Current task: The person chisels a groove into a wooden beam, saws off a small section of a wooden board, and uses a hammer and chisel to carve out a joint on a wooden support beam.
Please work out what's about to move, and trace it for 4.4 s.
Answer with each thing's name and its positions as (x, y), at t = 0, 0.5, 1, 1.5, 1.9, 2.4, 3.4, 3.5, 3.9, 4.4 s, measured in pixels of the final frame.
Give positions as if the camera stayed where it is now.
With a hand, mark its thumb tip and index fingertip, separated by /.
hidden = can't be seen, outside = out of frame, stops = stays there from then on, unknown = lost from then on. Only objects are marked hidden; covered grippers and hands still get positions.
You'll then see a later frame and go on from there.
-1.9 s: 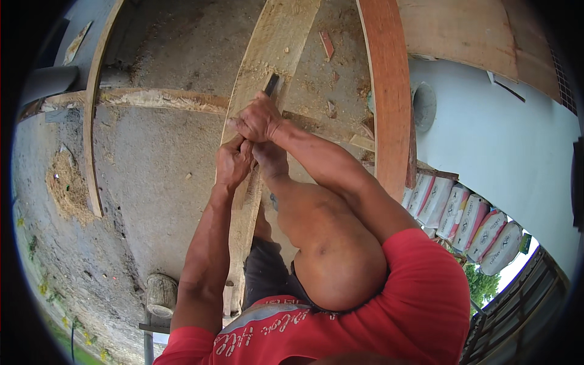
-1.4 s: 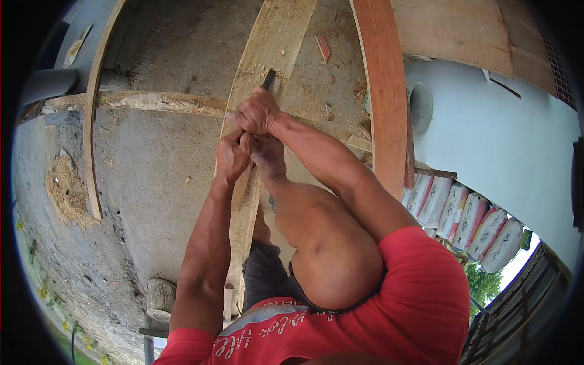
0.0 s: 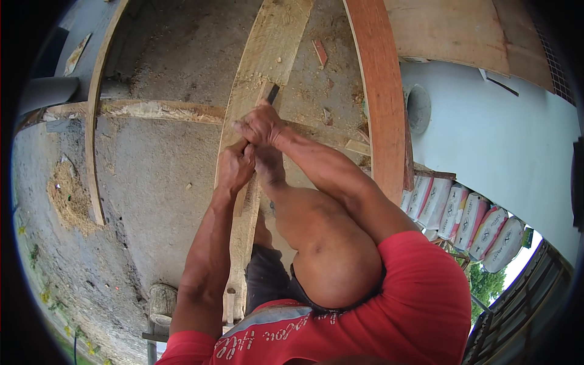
chisel with black and yellow handle: (265, 108) (264, 108) (262, 105) (260, 94) (246, 91) (221, 253) hidden hidden hidden (220, 251)
short wooden strip: (245, 187) (245, 187) (245, 187) (245, 187) (245, 187) (245, 187) (247, 242) (250, 230) (367, 295) (362, 305)
left hand: (253, 145)/(254, 144) (252, 142)/(253, 140) (250, 149)/(252, 147) (250, 140)/(251, 141) (235, 125)/(234, 120) (229, 279)/(221, 276) (251, 207)/(230, 197) (246, 202)/(229, 192) (264, 224)/(253, 232) (336, 244)/(322, 243)
right hand: (232, 128)/(249, 133) (234, 126)/(250, 131) (232, 126)/(249, 130) (231, 118)/(250, 121) (231, 98)/(233, 89) (250, 144)/(248, 140) (356, 226)/(362, 224) (360, 226)/(364, 224) (344, 189)/(348, 188) (280, 201)/(279, 193)

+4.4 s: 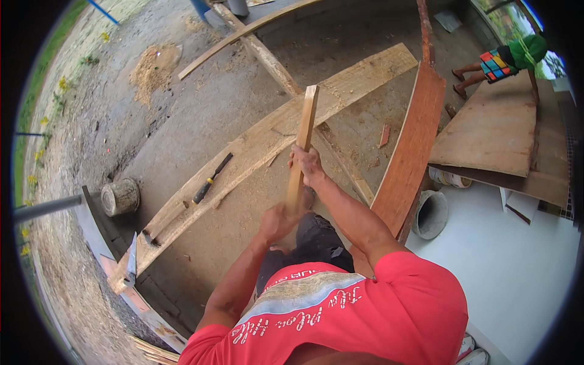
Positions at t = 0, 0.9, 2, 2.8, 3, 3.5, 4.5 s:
short wooden strip: (302, 148) (181, 352) outside outside outside outside (467, 360)
left hand: (299, 216)/(289, 213) outside outside (351, 352)/(349, 347) (359, 352)/(358, 348) outside (459, 357)/(461, 353)
right hand: (292, 146)/(294, 149) (195, 329)/(190, 327) outside outside outside outside (458, 359)/(459, 356)

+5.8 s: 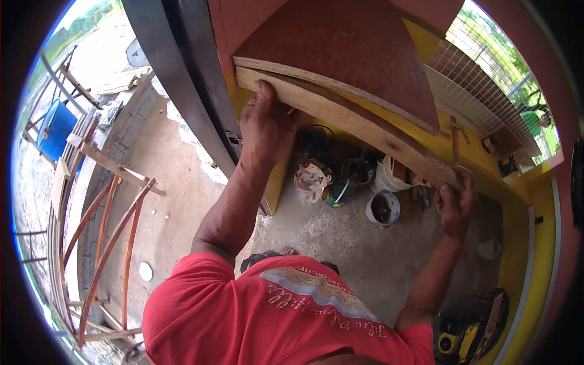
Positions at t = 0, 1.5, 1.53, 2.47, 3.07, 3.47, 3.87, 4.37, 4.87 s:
short wooden strip: (351, 119) (380, 137) (380, 137) (375, 131) (373, 117) (313, 153) (321, 191) (332, 253) (344, 292)
orange pencil: hidden hidden hidden hidden hidden hidden hidden (409, 125) (247, 84)
left hand: (263, 81)/(290, 73) (221, 79)/(229, 58) (221, 79)/(228, 58) (222, 80)/(234, 58) (265, 90)/(277, 67) (282, 107)/(261, 82) (245, 106)/(242, 93) (233, 107)/(247, 81) (222, 88)/(233, 79)
right hand: (448, 186)/(452, 168) (444, 145)/(452, 131) (444, 146)/(452, 131) (434, 146)/(442, 134) (437, 144)/(443, 129) (494, 115)/(490, 97) (504, 114)/(511, 112) (405, 118)/(401, 117) (262, 96)/(243, 89)

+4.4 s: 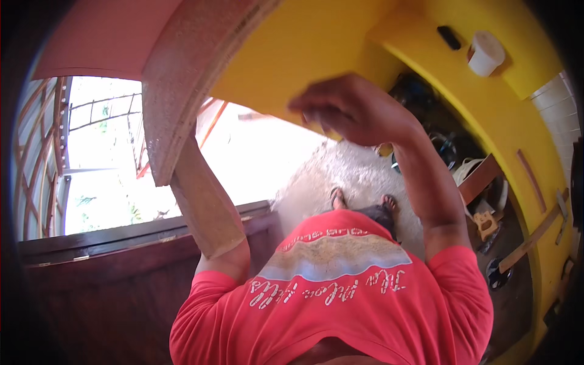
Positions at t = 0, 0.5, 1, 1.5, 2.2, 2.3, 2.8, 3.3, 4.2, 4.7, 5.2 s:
short wooden strip: (196, 187) (148, 198) (144, 196) (151, 186) (152, 191) (158, 186) (263, 157) (245, 124) (240, 185) (255, 177) (238, 185)
orange pencil: (319, 123) (180, 62) (192, 42) (163, 75) (199, 65) (223, 59) (259, 31) outside (331, 118) (322, 147) (309, 160)
left hand: (148, 96)/(166, 69) (148, 83)/(170, 62) (146, 89)/(174, 73) (150, 85)/(164, 72) (151, 88)/(180, 73) (149, 90)/(175, 70) (174, 89)/(185, 71) (187, 82)/(193, 66) (227, 163)/(236, 164) (260, 183)/(265, 179) (236, 174)/(241, 179)
right hand: (313, 109)/(294, 106) (201, 62)/(191, 58) (203, 59)/(198, 56) (164, 63)/(164, 62) (199, 73)/(199, 66) (206, 73)/(208, 66) (291, 63)/(286, 60) outside (379, 14)/(365, 13) (308, 143)/(311, 149) (297, 162)/(303, 171)

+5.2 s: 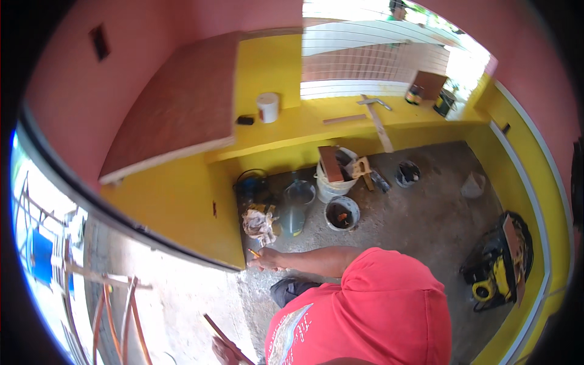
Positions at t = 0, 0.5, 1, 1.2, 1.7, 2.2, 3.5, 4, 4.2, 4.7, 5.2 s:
short wooden strip: (228, 343) (178, 346) (132, 333) (104, 298) (80, 215) (102, 176) (147, 111) (157, 93) (159, 88) (164, 87) (166, 92)
orange pencil: (255, 254) hidden hidden hidden (95, 225) (106, 184) hidden hidden hidden hidden hidden
left hand: (217, 335)/(225, 337) (157, 337)/(168, 332) (117, 322)/(126, 318) (94, 288)/(105, 287) (71, 214)/(76, 207) (87, 167)/(96, 161) (142, 104)/(144, 107) (153, 85)/(155, 88) (153, 80)/(155, 83) (154, 78)/(158, 81) (158, 85)/(160, 85)
right hand: (249, 264)/(259, 268) (203, 295)/(207, 294) (150, 291)/(154, 288) (134, 279)/(140, 276) (95, 235)/(93, 219) (105, 188)/(106, 178) (149, 117)/(151, 112) (157, 99)/(160, 95) (162, 95)/(164, 91) (170, 96)/(172, 94) (174, 102)/(176, 99)

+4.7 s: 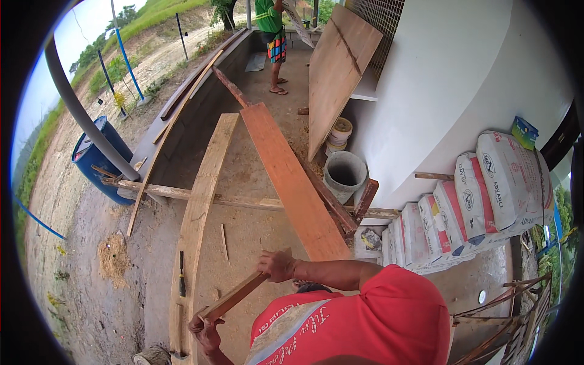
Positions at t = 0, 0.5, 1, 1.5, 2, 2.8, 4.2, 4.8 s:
short wooden strip: (241, 290) (247, 288) (251, 287) (265, 286) (271, 283) (276, 285) (269, 276) (278, 269)
left hand: (206, 320)/(208, 307) (225, 310)/(223, 304) (232, 309)/(229, 301) (249, 302)/(247, 300) (258, 292)/(255, 288) (264, 296)/(260, 286) (248, 269)/(251, 276) (256, 275)/(249, 270)
right hand: (267, 276)/(261, 271) (273, 273)/(270, 265) (277, 272)/(274, 266) (284, 273)/(282, 266) (287, 275)/(285, 268) (292, 279)/(292, 273) (289, 286)/(280, 266) (290, 282)/(284, 262)

